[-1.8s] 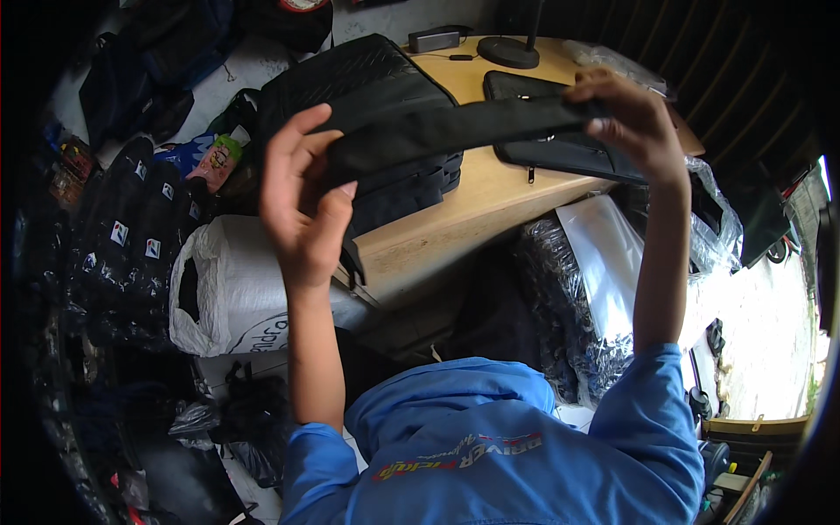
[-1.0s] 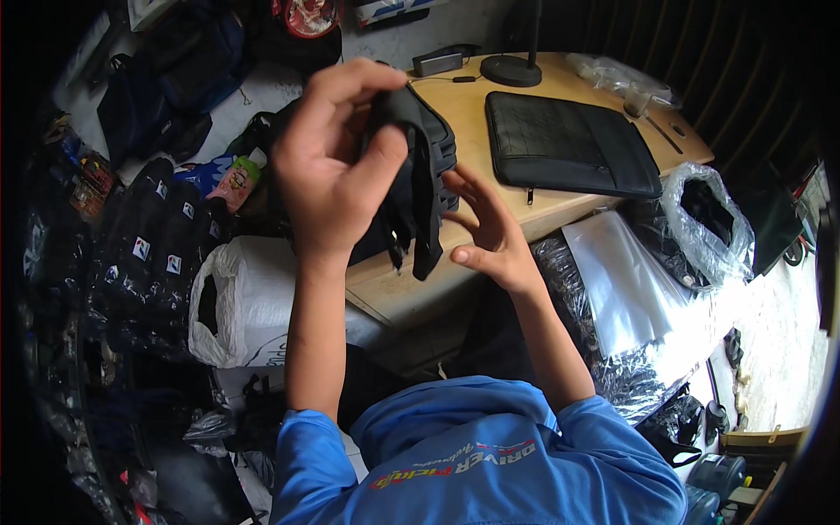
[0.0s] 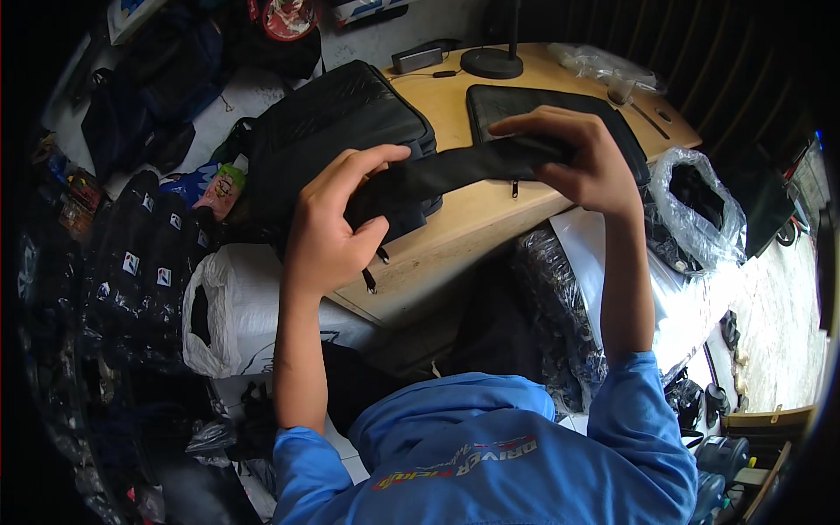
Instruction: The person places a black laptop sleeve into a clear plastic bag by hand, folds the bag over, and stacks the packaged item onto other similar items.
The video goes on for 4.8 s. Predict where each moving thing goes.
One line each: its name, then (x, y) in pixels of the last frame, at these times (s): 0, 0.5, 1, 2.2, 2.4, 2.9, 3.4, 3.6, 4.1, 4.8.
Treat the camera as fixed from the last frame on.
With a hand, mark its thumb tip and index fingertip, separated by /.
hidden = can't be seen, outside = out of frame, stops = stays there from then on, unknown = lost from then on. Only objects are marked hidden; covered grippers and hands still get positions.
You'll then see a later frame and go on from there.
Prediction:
black shoulder strap: (453, 168) (442, 178) (439, 126) (461, 123) (494, 145) (580, 232) (589, 240) (591, 243) (605, 225) (551, 201)
black quilted laptop sleeve: (545, 110) (545, 110) (545, 110) (545, 110) (545, 110) (545, 110) (545, 110) (545, 110) (596, 118) (614, 129)
left hand: (372, 205)/(398, 151) (397, 165)/(416, 118) (385, 96)/(402, 55) (456, 169)/(451, 133) (473, 175)/(470, 131) (577, 224)/(580, 210) (577, 237)/(578, 223) (563, 192)/(567, 171) (550, 179)/(549, 173) (580, 155)/(582, 150)
right hand: (543, 162)/(505, 122) (458, 183)/(439, 170) (442, 196)/(443, 120) (483, 101)/(438, 69) (549, 137)/(528, 113) (584, 242)/(536, 238) (585, 236)/(563, 232) (602, 223)/(581, 221) (610, 209)/(600, 213) (577, 138)/(565, 133)

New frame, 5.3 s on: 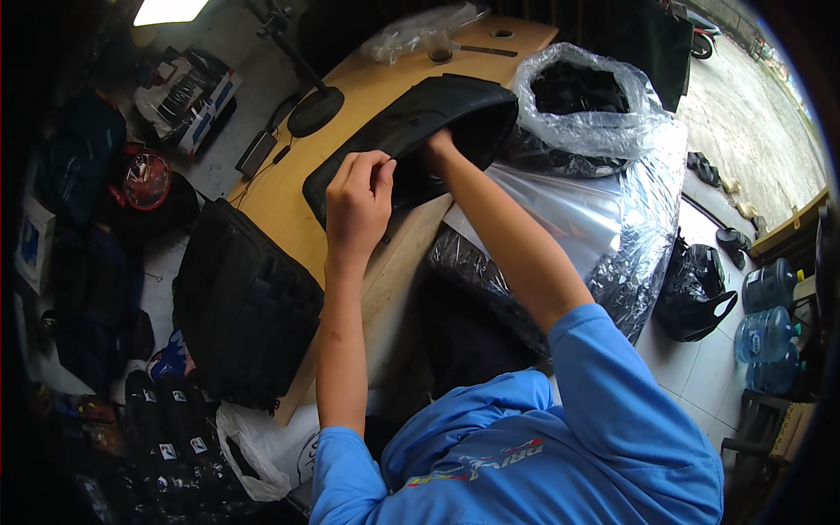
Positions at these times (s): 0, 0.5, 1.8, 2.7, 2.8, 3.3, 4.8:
black quilted laptop sleeve: (409, 138) (410, 139) (397, 157) (387, 169) stops
left hand: (390, 158)/(386, 157) (400, 169)/(395, 167) (491, 122)/(499, 123) (464, 99)/(465, 89) (469, 135)/(464, 109) (450, 195)/(451, 164) (475, 239)/(479, 241)
right hand: (412, 105)/(401, 99) (388, 133)/(378, 127) (515, 148)/(517, 143) (446, 245)/(450, 237) (485, 210)/(490, 207) (506, 272)/(512, 247) (543, 206)/(539, 207)

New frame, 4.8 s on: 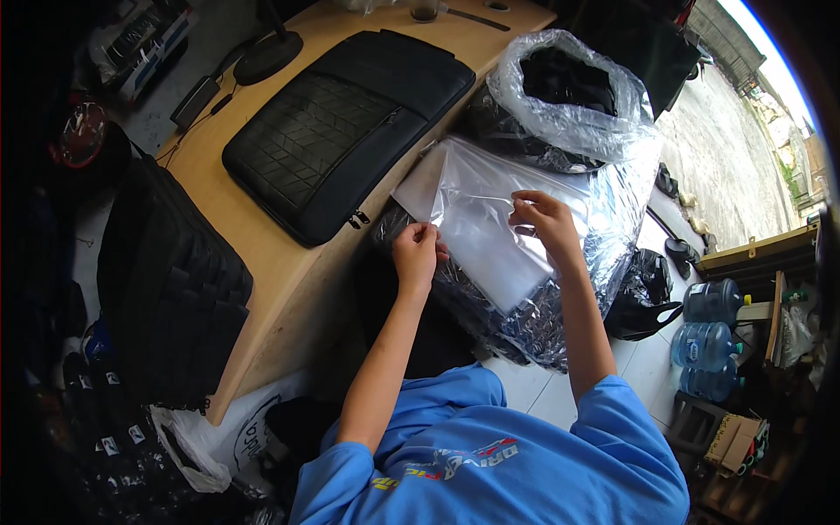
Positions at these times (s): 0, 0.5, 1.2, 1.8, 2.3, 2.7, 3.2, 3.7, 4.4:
clear plastic bag: (486, 217) (480, 213) (500, 178) (495, 195) (499, 192) (527, 206) (520, 228) (389, 337) (290, 433)
left hand: (432, 220)/(435, 222) (419, 173)/(416, 172) (479, 184)/(454, 168) (480, 192)/(483, 191) (485, 183)/(496, 187) (501, 164)/(513, 165) (464, 218)/(484, 201) (181, 391)/(186, 339) (222, 424)/(240, 407)
right hand: (517, 198)/(511, 198) (495, 210)/(501, 211) (535, 174)/(529, 171) (496, 219)/(497, 197) (500, 223)/(495, 210) (482, 232)/(482, 214) (474, 201)/(482, 181) (479, 191)/(496, 163) (502, 163)/(506, 152)

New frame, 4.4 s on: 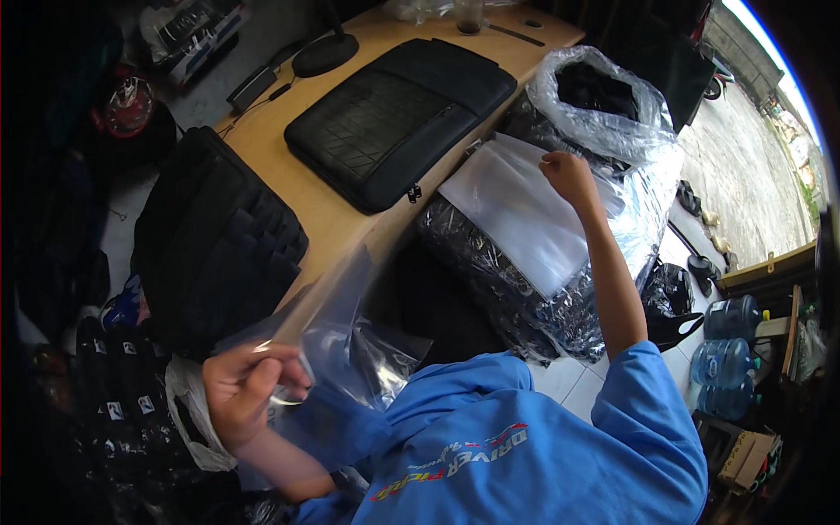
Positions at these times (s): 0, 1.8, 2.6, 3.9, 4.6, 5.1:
black quilted laptop sleeve: (398, 119) (413, 113) (628, 73) (591, 196) (533, 162) (519, 178)
clear plastic bag: (335, 374) (406, 305) (214, 11) (387, 106) (354, 115) (349, 115)
left hand: (261, 360)/(284, 345) (383, 296)/(390, 284) unknown
right hand: (539, 162)/(542, 154) (499, 72)/(494, 70) (715, 127)/(701, 110) (694, 247)/(686, 215) (637, 210)/(620, 191) (616, 213)/(601, 212)

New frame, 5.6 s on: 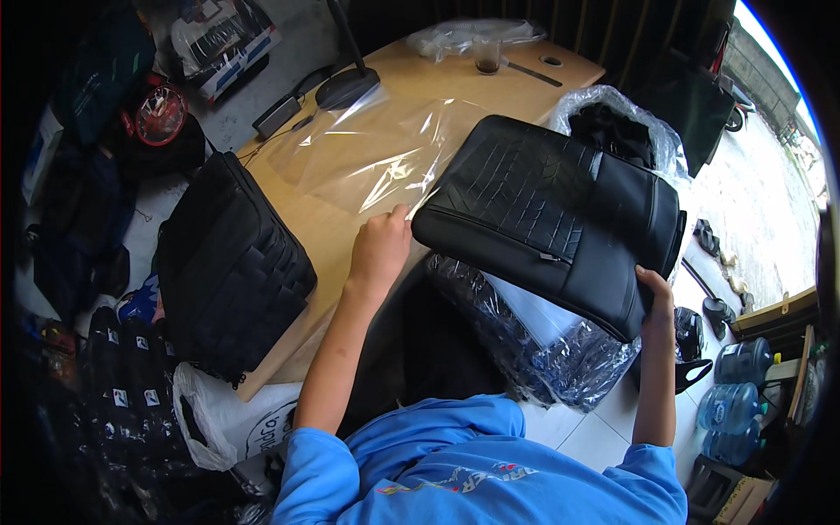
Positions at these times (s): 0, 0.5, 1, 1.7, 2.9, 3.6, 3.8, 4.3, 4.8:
black quilted laptop sleeve: (545, 220) (539, 225) (530, 227) (518, 218) (515, 215) (499, 218) (497, 221) (485, 213) (466, 206)
clear plastic bag: (381, 157) (374, 160) (360, 151) (386, 140) (388, 145) (345, 154) (358, 162) (381, 162) (376, 164)
left hand: (403, 218)/(403, 209) (422, 210)/(423, 197) (498, 95)/(480, 110) (407, 140)/(403, 140) (398, 202)/(395, 201) (478, 108)/(473, 107) (505, 118)/(495, 125) (531, 118)/(522, 130) (524, 112)/(522, 121)
right hand: (640, 265)/(626, 261) (613, 276)/(603, 265) (601, 285)/(600, 258) (603, 267)/(588, 263) (595, 261)/(579, 252) (566, 258)/(558, 243) (567, 272)/(565, 249) (567, 256)/(556, 246) (538, 240)/(533, 222)

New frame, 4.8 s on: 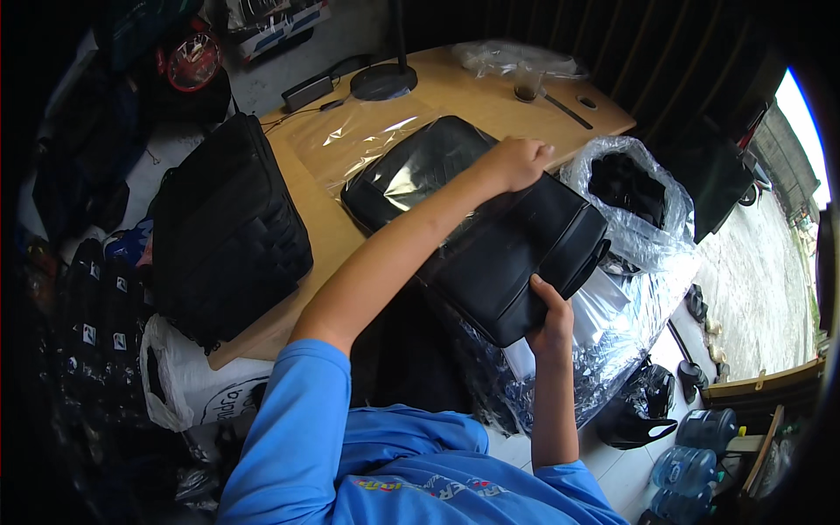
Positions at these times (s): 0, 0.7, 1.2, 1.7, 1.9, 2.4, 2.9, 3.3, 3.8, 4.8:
black quilted laptop sleeve: (472, 226) (453, 208) (450, 204) (460, 200) (440, 208) (419, 195) (405, 186) (391, 192) (390, 188) (383, 188)
clear plastic bag: (394, 164) (401, 166) (412, 176) (418, 173) (408, 182) (395, 180) (388, 176) (377, 183) stops
left hand: (550, 147)/(544, 155) (522, 184)/(514, 160) (546, 199)/(536, 177) (399, 220)/(400, 215) (414, 228)/(416, 220) (427, 239)/(423, 220) (428, 249)/(421, 228) (410, 280)/(395, 248) (383, 262)/(384, 253) (501, 253)/(497, 212)
right hand: (536, 274)/(534, 255) (510, 249)/(509, 235) (514, 245)/(512, 231) (509, 240)/(502, 228) (477, 264)/(468, 253) (454, 238)/(448, 237) (454, 222)/(442, 227) (444, 234)/(430, 237) (426, 223)/(418, 229) (426, 201)/(417, 212)

